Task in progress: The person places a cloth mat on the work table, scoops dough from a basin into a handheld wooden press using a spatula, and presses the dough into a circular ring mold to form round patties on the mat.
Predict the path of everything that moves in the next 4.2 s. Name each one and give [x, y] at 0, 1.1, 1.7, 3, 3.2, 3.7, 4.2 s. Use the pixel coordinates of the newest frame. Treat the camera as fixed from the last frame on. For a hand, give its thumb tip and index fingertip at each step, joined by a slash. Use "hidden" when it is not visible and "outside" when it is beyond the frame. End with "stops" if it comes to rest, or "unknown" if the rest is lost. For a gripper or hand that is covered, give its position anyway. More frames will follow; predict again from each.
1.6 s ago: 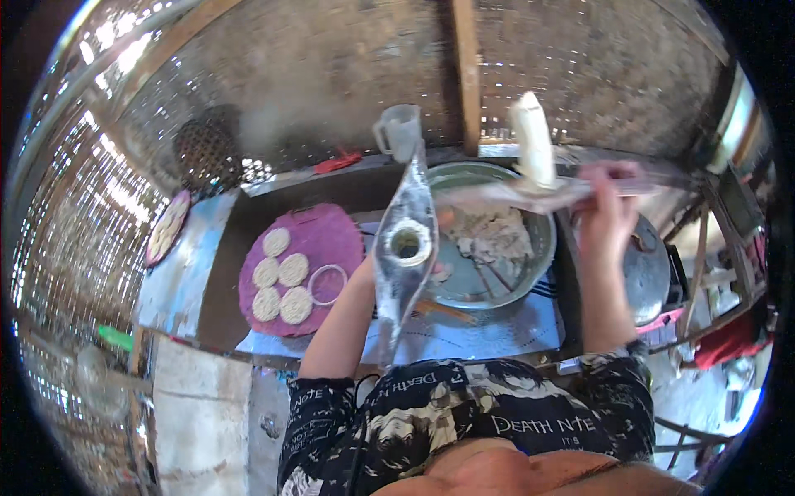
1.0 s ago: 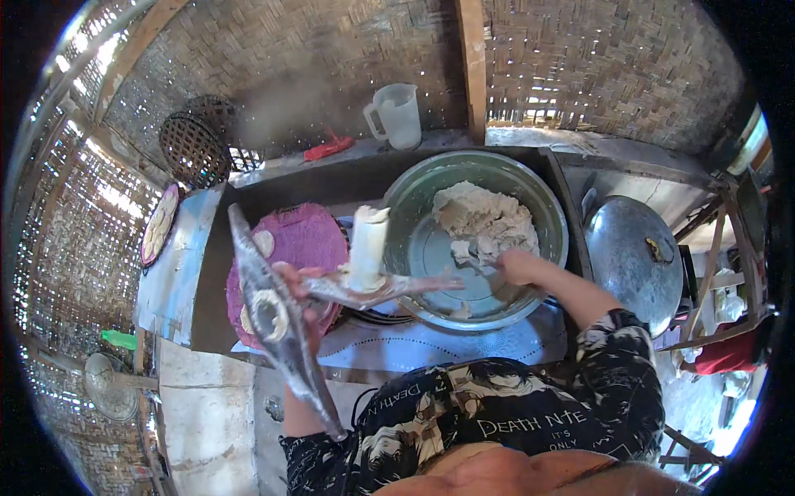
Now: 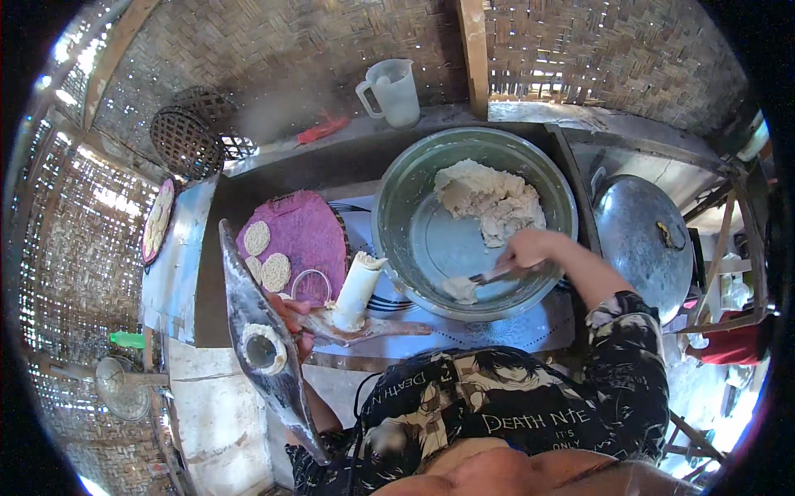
dark wooden press base with barrel: [262, 350] [398, 263] [405, 251] [346, 244] [355, 248] [407, 246] [363, 241]
wooden press plunger with white piston: [348, 321] [399, 312] [404, 305] [388, 296] [388, 303] [392, 306] [385, 295]
wooden-handled spatula: [499, 273] [490, 259] [503, 237] [462, 225] [462, 238] [500, 234] [490, 243]
scoop of white dough: [460, 289] [392, 278] [410, 271] [355, 228] [361, 228] [414, 245] [371, 225]
left hand: [307, 345]/[285, 324] [407, 265]/[395, 237] [412, 256]/[404, 233] [361, 238]/[365, 219] [358, 232]/[370, 217] [403, 246]/[393, 226] [379, 241]/[382, 222]
right hand: [505, 273]/[510, 269] [468, 278]/[438, 266] [490, 258]/[478, 247] [487, 234]/[492, 215] [482, 246]/[488, 225] [465, 260]/[476, 249] [517, 245]/[524, 228]

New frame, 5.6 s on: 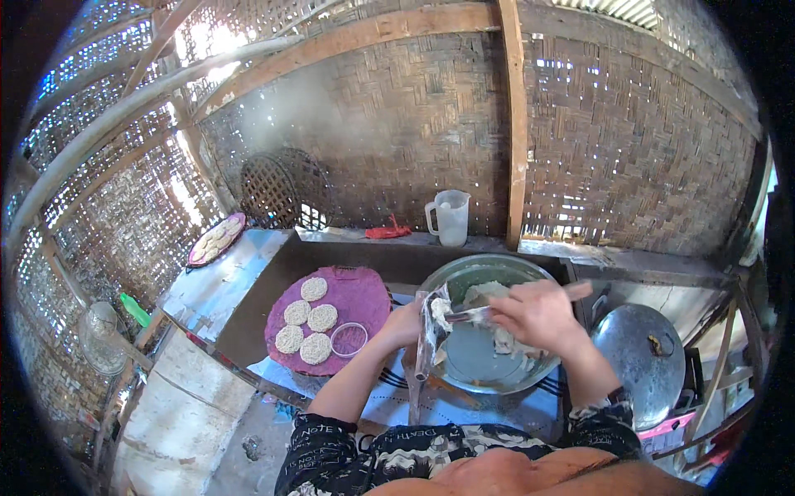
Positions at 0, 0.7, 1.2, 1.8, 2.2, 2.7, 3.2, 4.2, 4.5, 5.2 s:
dark wooden press base with barrel: [434, 319] [444, 282] [427, 282] [352, 291] [357, 358] [355, 358] [336, 325] [244, 343] [250, 339] [259, 344]
wooden press plunger with white piston: [416, 370] [459, 331] [449, 328] [421, 345] [456, 340] [399, 333] [362, 310] [222, 339] [232, 344] [237, 344]
wooden-handled spatula: [509, 306] [502, 296] [502, 286] [514, 332] [520, 357] stops
white ring mold: [349, 340] [349, 340] [349, 340] [349, 340] hidden hidden hidden [359, 343] [351, 352] [322, 358]
scoop of white dough: [441, 310] [457, 273] [432, 274] [351, 288] [360, 361] [358, 362] hidden hidden hidden hidden
left hand: [437, 323]/[431, 305] [445, 278]/[454, 275] [433, 277]/[438, 268] [378, 311]/[384, 293] [378, 371]/[380, 335] [368, 368]/[367, 342] [342, 345]/[339, 325] [240, 331]/[253, 321] [238, 326]/[258, 320] [249, 327]/[265, 321]
right hand: [502, 320]/[504, 308] [512, 316]/[518, 311] [508, 301]/[513, 295] [485, 342]/[461, 334] [483, 319]/[427, 332] [418, 311]/[387, 322] [358, 334]/[374, 283] [406, 324]/[408, 328] [404, 346]/[406, 347] [334, 374]/[338, 337]

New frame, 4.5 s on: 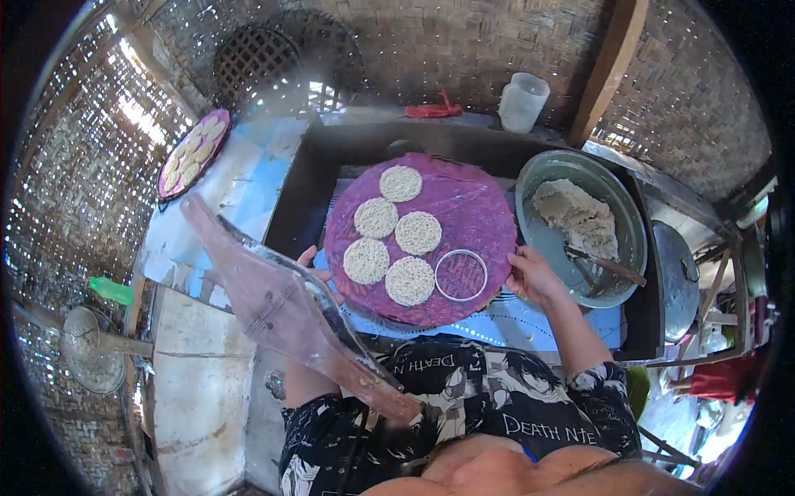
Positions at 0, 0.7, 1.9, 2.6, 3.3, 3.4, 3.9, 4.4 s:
dark wooden press base with barrel: [314, 293] [338, 301] [430, 294] [421, 281] [424, 280] [420, 281] [435, 270] [341, 281]
wooden press plunger with white piston: [288, 311] [300, 310] [484, 260] [444, 246] [444, 260] [440, 261] [457, 247] [305, 282]
white ring mold: [461, 275] [425, 291] stops
left hand: [292, 281]/[314, 257] [320, 281]/[329, 257] [350, 228]/[379, 138] [312, 189]/[347, 174] [327, 199]/[363, 196] [320, 197]/[355, 194] [339, 199]/[381, 181] [332, 267]/[323, 246]
right hand: [508, 256]/[503, 255] [461, 314]/[460, 262] [539, 265]/[482, 306] [487, 264]/[478, 289] [486, 285]/[488, 293] [478, 286]/[481, 291] [501, 279]/[492, 273] [444, 302]/[443, 249]

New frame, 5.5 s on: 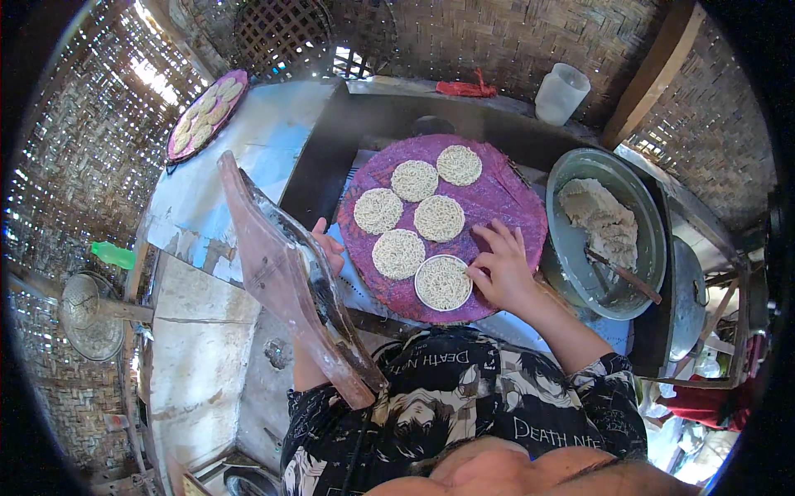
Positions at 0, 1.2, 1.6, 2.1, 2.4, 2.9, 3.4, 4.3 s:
dark wooden press base with barrel: [316, 273] [317, 272] [328, 271] [389, 259] [453, 229] [460, 250] [437, 255] [459, 228]
wooden press plunger with white piston: [280, 275] [280, 277] [291, 274] [355, 254] [494, 216] [482, 233] [452, 234] [487, 222]
white ring mold: [443, 283] [481, 246] [480, 255] [444, 271] stops
left hand: [326, 250]/[319, 233] [334, 252]/[322, 245] [346, 251]/[334, 247] [367, 243]/[362, 236] [460, 231]/[451, 190] [364, 149]/[401, 144] [338, 147]/[376, 145] [438, 214]/[446, 212]
right hand: [471, 275]/[479, 269] [540, 221]/[553, 208] [537, 244]/[532, 245] [515, 331]/[512, 339] [530, 277]/[487, 306] [525, 248]/[519, 290] [494, 259]/[499, 288] [520, 264]/[516, 281]

